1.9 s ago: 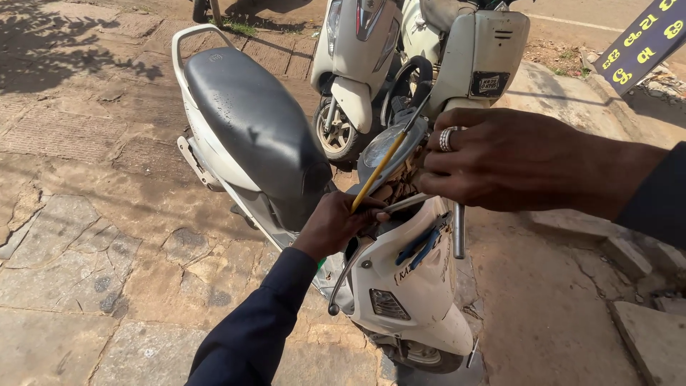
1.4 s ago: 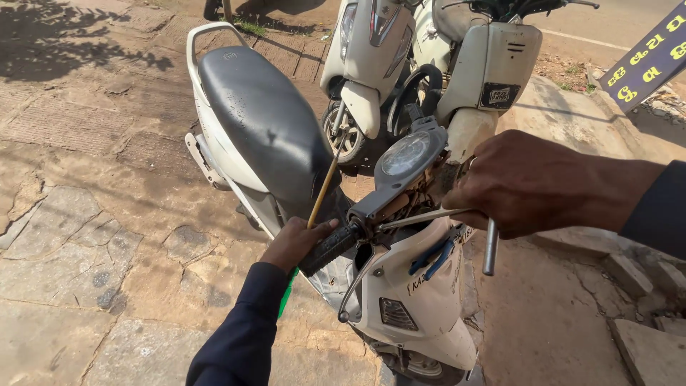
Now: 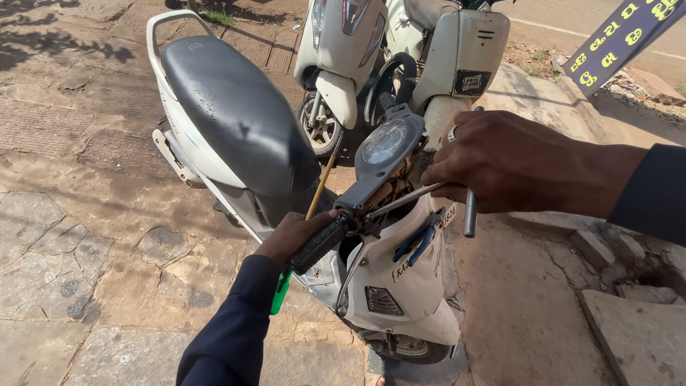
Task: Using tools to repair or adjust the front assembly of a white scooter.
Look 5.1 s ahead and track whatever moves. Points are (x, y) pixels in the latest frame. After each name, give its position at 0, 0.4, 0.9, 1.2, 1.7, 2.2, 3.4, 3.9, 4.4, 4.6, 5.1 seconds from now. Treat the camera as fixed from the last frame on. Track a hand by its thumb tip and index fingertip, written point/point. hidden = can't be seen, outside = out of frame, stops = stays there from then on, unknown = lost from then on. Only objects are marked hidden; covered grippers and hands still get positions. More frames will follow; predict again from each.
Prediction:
metal T-handle socket wrench: (437, 186) (424, 190) (430, 196) (434, 195) (439, 199) (440, 180) outside hidden hidden hidden hidden
long yellow screwdriver with green handle: (312, 210) (307, 213) (305, 209) (303, 213) (305, 211) (307, 214) (313, 191) (325, 217) (342, 257) (388, 303) (415, 296)
left hand: (333, 214)/(326, 242) (328, 215)/(326, 241) (332, 216)/(320, 234) (331, 216)/(323, 235) (332, 217)/(323, 238) (331, 213)/(324, 238) (331, 218)/(296, 223) unknown
right hand: (441, 196)/(440, 191) (435, 195)/(441, 183) (466, 191)/(447, 190) (469, 192)/(426, 184) (495, 184)/(447, 182) (453, 187)/(449, 166) outside unknown

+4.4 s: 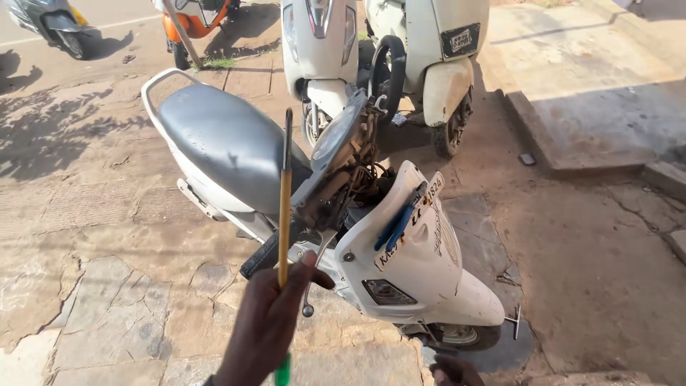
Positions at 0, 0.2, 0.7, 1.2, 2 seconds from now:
long yellow screwdriver with green handle: (284, 252) (346, 288) (409, 277) (437, 243) (437, 200)
left hand: (307, 254)/(323, 287) (371, 275)/(394, 301) (397, 262)/(415, 261) (431, 254)/(416, 255) (363, 186)/(329, 184)
right hand: (421, 365)/(423, 350) (378, 352)/(382, 327) (426, 300)/(417, 287) (440, 285)/(438, 277) (424, 212)/(412, 215)

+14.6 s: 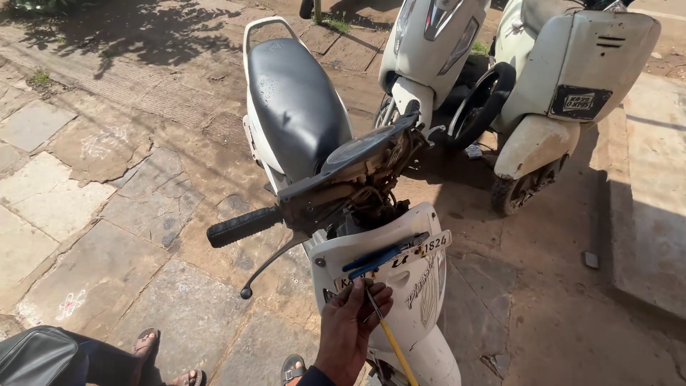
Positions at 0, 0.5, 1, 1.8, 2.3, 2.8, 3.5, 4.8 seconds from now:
long yellow screwdriver with green handle: (399, 354) (378, 287) (392, 264) (399, 268) (406, 274) (403, 273) (420, 270) (409, 272)
left hand: (355, 285)/(368, 287) (325, 227)/(334, 223) (323, 212)/(322, 204) (387, 256)/(398, 247) (397, 247)/(402, 243) (402, 247)/(402, 249) (335, 225)/(312, 197) (335, 222)/(316, 199)
right hand: (422, 370)/(416, 343) (401, 330)/(395, 303) (414, 293)/(399, 265) (408, 283)/(412, 274) (435, 312)/(442, 311) (432, 312)/(434, 331) (448, 306)/(460, 295) (444, 302)/(443, 313)

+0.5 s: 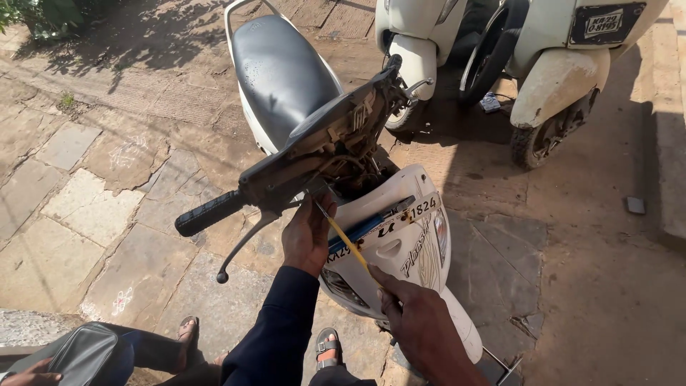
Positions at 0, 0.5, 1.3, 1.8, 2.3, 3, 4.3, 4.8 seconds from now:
long yellow screwdriver with green handle: (354, 251) (364, 227) (377, 230) (386, 236) (385, 236) (396, 230) (389, 233) (396, 231)
left hand: (305, 199)/(316, 195) (301, 185)/(302, 177) (362, 219)/(376, 210) (369, 208)/(379, 205) (375, 208)/(381, 211) (309, 195)/(288, 171) stops
right hand: (378, 291)/(374, 266) (389, 253)/(373, 227) (385, 245)/(392, 235) (420, 272)/(431, 270) (421, 273)/(428, 292) (426, 263)/(443, 251) (426, 260)/(431, 272) (427, 259)/(444, 253)

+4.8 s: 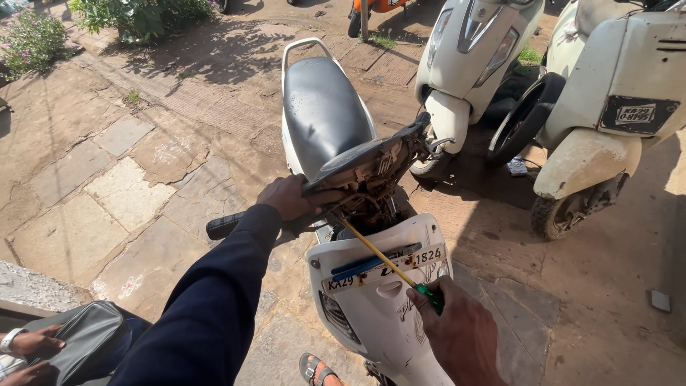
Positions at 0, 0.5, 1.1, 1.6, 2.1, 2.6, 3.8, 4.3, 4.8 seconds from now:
long yellow screwdriver with green handle: (386, 261) (383, 262) (383, 265) (387, 266) (385, 267) (391, 261) hidden hidden (364, 251)
left hand: (321, 213)/(307, 190) (320, 211)/(308, 187) (320, 213)/(308, 190) (321, 213)/(309, 189) (321, 214)/(308, 190) (320, 212)/(310, 189) (292, 244)/(300, 240) (311, 242)/(318, 236) (322, 251)/(337, 257)
right hand: (409, 292)/(427, 291) (413, 287)/(421, 322) (412, 292)/(420, 318) (404, 298)/(424, 297) (414, 291)/(418, 314) (418, 289)/(420, 294) unknown

